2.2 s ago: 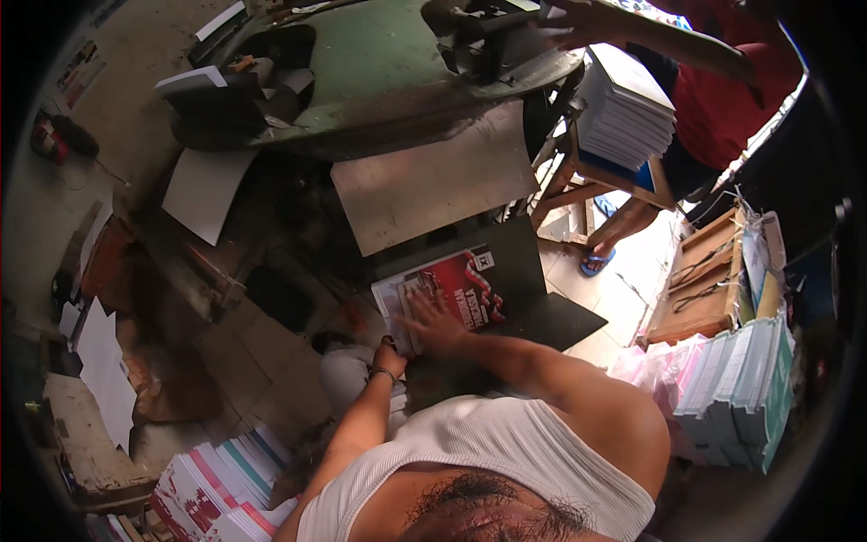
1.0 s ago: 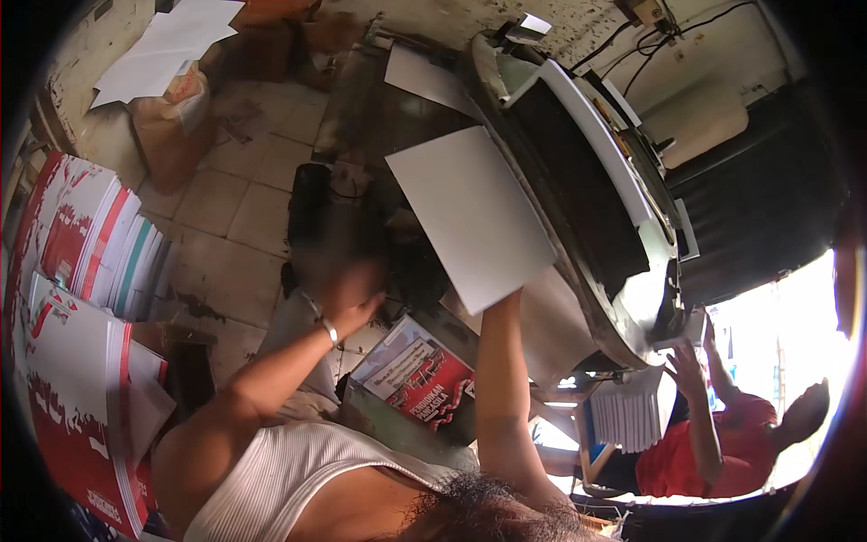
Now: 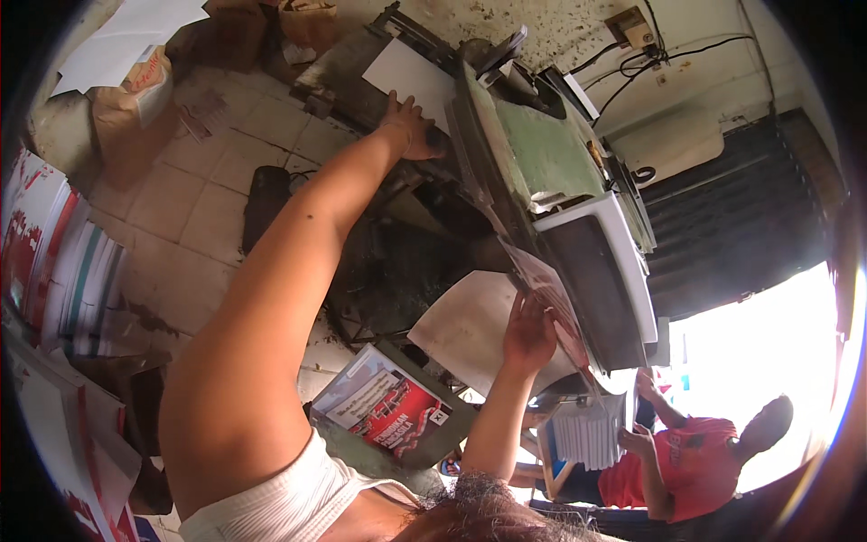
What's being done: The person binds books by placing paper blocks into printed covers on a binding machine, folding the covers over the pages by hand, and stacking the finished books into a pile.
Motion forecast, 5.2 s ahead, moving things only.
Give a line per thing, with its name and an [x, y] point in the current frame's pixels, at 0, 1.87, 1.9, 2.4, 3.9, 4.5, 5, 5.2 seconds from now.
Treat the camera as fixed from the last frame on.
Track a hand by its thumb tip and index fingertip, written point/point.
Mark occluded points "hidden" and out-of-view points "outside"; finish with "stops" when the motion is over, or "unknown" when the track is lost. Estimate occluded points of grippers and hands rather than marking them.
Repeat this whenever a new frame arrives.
book with red and white cover: [553, 305] [380, 401] stops
book with red and white cover: hidden hidden hidden hidden [552, 311] [557, 334] [512, 344] [478, 361]
left hand: [440, 154]/[430, 118] [311, 406]/[306, 388] [311, 404]/[307, 385] [308, 399]/[307, 379] [370, 224]/[382, 202] [435, 149]/[430, 117] [341, 388]/[330, 357] [330, 389]/[320, 380]
right hand: [552, 314]/[555, 299] [382, 424]/[407, 411] [372, 421]/[394, 407] [348, 421]/[359, 403] [549, 310]/[548, 283] [571, 349]/[572, 318] [499, 374]/[501, 368] [467, 400]/[465, 396]

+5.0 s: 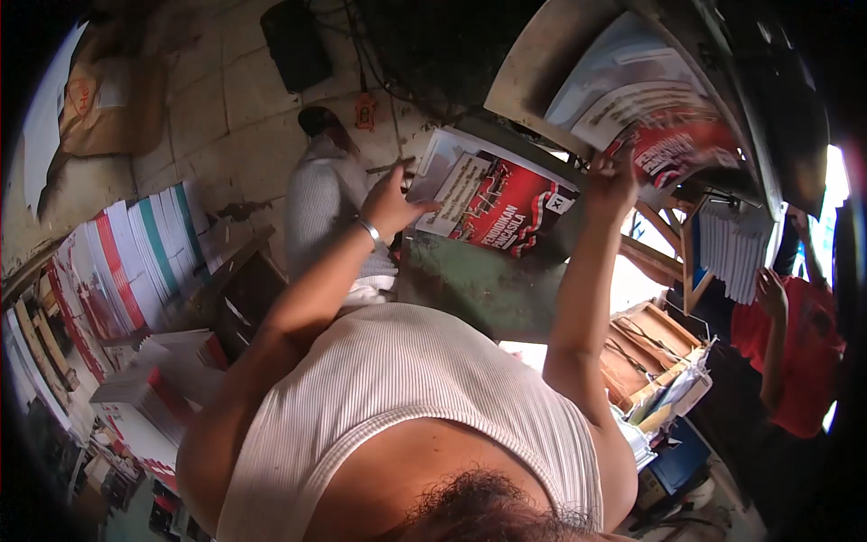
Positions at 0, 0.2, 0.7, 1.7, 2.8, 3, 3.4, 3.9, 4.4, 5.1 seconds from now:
book with red and white cover: [648, 111] [604, 142] [499, 217] [490, 211] [496, 221] [474, 235] [474, 235] [474, 235] [474, 235] hidden
book with red and white cover: hidden hidden hidden hidden [542, 28] [542, 28] [674, 97] [764, 172] [573, 150] [487, 211]
left hand: [433, 193]/[412, 160] [425, 196]/[412, 187] [416, 193]/[406, 189] [420, 226]/[410, 209] [419, 222]/[409, 200] [419, 210]/[399, 163] unknown
right hand: [635, 151]/[638, 142] [597, 186]/[594, 180] [530, 244]/[556, 231] [510, 246]/[561, 229] [541, 240]/[561, 209] [607, 176]/[616, 148] [714, 110]/[699, 61] [729, 140]/[727, 107] [596, 191]/[608, 177] [507, 168]/[514, 153]

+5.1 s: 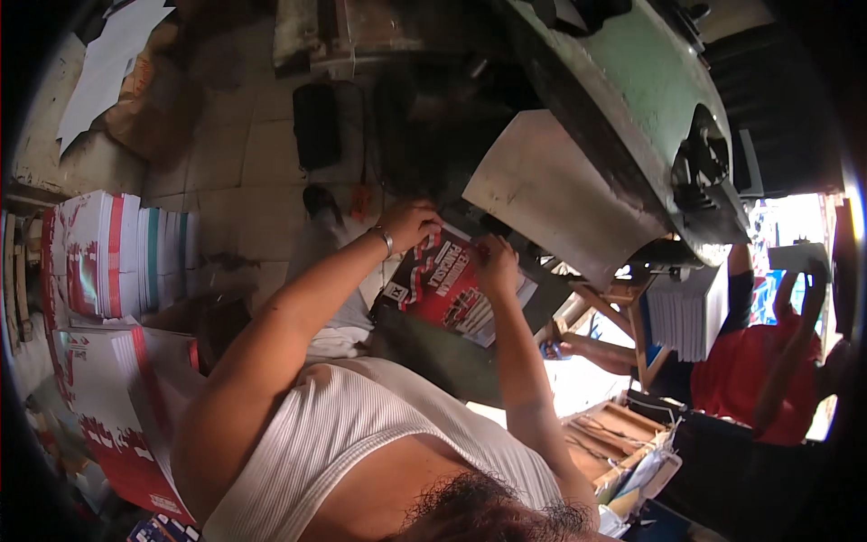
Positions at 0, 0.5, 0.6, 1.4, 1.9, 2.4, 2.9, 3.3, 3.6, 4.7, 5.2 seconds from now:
book with red and white cover: [454, 287] [455, 284] [459, 282] [428, 281] [428, 281] [428, 281] [428, 281] [428, 281] [428, 281] hidden hidden
book with red and white cover: hidden [426, 13] [426, 13] [469, 70] [554, 81] [588, 126] [617, 180] [608, 200] [500, 267] [459, 286] [454, 286]
left hand: [435, 229]/[436, 224] [434, 227]/[436, 217] [434, 226]/[433, 210] [394, 80]/[396, 78] [444, 6]/outside [485, 15]/outside [484, 69]/[472, 29] [420, 246]/[414, 213] [374, 239]/[367, 214] [438, 232]/[436, 213] [428, 230]/[418, 222]
right hand: [474, 254]/[480, 241] [522, 277]/[529, 275] [522, 276]/[529, 272] [539, 154]/[533, 131] [596, 104]/[592, 78] [643, 162]/[629, 134] [662, 195]/[648, 166] [604, 223]/[607, 213] [549, 266]/[552, 248] [519, 274]/[528, 272] [535, 261]/[557, 258]

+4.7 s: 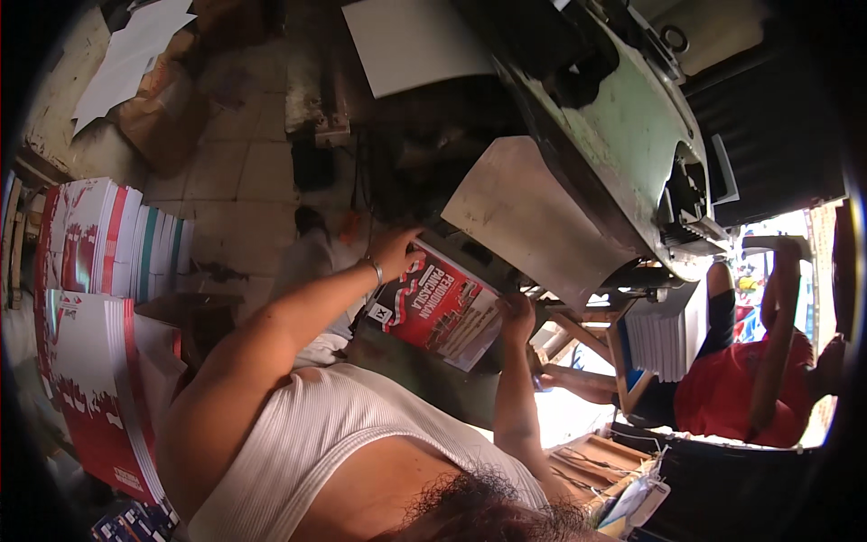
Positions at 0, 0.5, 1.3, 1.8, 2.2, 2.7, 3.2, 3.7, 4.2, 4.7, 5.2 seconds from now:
book with red and white cover: [436, 306] [433, 304] [407, 284] [407, 284] [407, 284] [407, 284] [407, 284] hidden hidden hidden hidden
book with red and white cover: [417, 43] [417, 43] [473, 78] [522, 106] [562, 155] [575, 201] [451, 310] [440, 310] [440, 310] [441, 307] [434, 304]
book with red and white cover: hidden hidden hidden hidden hidden hidden hidden hidden [449, 81] [449, 81] [445, 108]
left hand: [419, 257]/[417, 239] [409, 254]/[400, 247] [399, 38]/[405, 24] [463, 51]/[449, 25] [469, 58]/[448, 30] [404, 222]/[400, 185] [351, 268]/[348, 239] [416, 254]/[420, 248] [410, 250]/[412, 241] [413, 260]/[401, 257] [363, 121]/[366, 120]
right hand: [496, 300]/[505, 298] [511, 285]/[532, 283] [561, 121]/[553, 102] [593, 168]/[588, 155] [612, 195]/[608, 184] [598, 229]/[593, 215] [502, 293]/[506, 272] [448, 276]/[452, 268] [498, 304]/[502, 302] [495, 306]/[509, 302] [494, 164]/[502, 147]

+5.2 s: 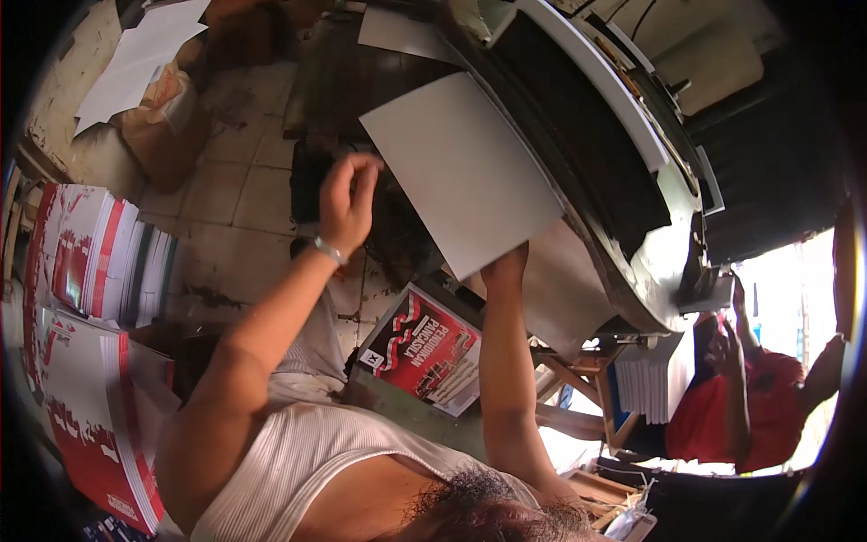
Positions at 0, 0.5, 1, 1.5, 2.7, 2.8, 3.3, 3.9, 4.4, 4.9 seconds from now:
book with red and white cover: [463, 173] [527, 168] [572, 219] [623, 291] [446, 365] [447, 364] [453, 373] [438, 356] [417, 345] [417, 345]
book with red and white cover: hidden hidden hidden hidden hidden hidden [474, 153] [474, 153] [484, 193] [559, 202]
left hand: [374, 170]/[377, 168] [443, 86]/[439, 63] [460, 101]/[446, 69] [438, 173]/[435, 131] [403, 292]/[408, 285] [400, 288]/[406, 281] [402, 289]/[401, 276] [400, 302]/[394, 295] [375, 90]/[378, 84] [448, 97]/[444, 68]
right hand: [499, 218]/[507, 200] [570, 198]/[565, 180] [593, 241]/[594, 230] [616, 271]/[616, 246] [430, 315]/[434, 303] [428, 308]/[430, 302] [483, 349]/[489, 347] [500, 349]/[521, 351] [528, 200]/[521, 177] [577, 211]/[573, 193]

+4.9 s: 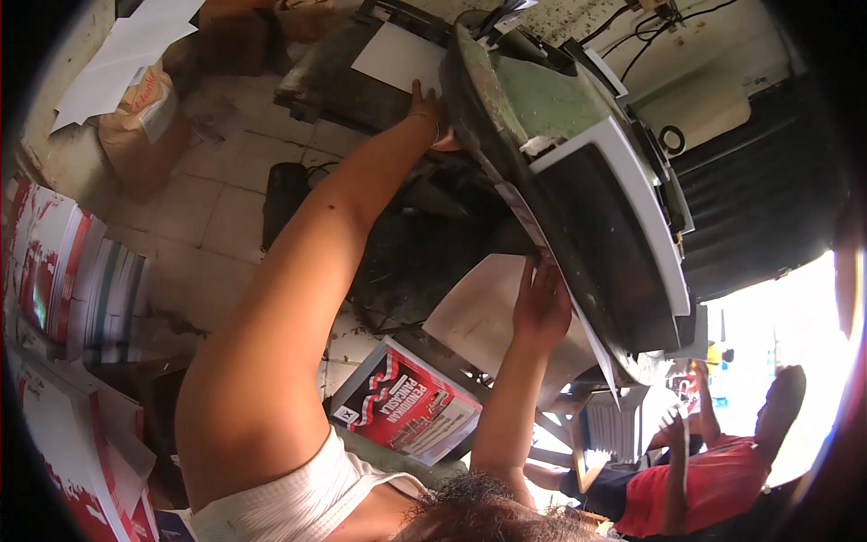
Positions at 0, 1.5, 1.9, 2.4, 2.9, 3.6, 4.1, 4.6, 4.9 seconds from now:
book with red and white cover: [562, 285] [435, 421] [418, 414] [416, 410] [407, 405] stops
book with red and white cover: hidden hidden hidden [476, 234] [476, 234] [480, 263] [539, 274] [556, 307] [578, 319]
left hand: [447, 140]/[446, 106] [316, 334]/[311, 308] [388, 355]/[394, 344] [384, 359]/[386, 349] [388, 356]/[371, 348] [380, 178]/[381, 167] [455, 128]/[447, 96] [443, 170]/[444, 130] [380, 389]/[384, 341]
right hand: [570, 280]/[568, 260] [457, 399]/[459, 373] [420, 384]/[424, 371] [461, 409]/[467, 406] [466, 404]/[478, 398] [501, 324]/[503, 304] [574, 273]/[569, 251] [593, 315]/[591, 303] [605, 326]/[607, 322]

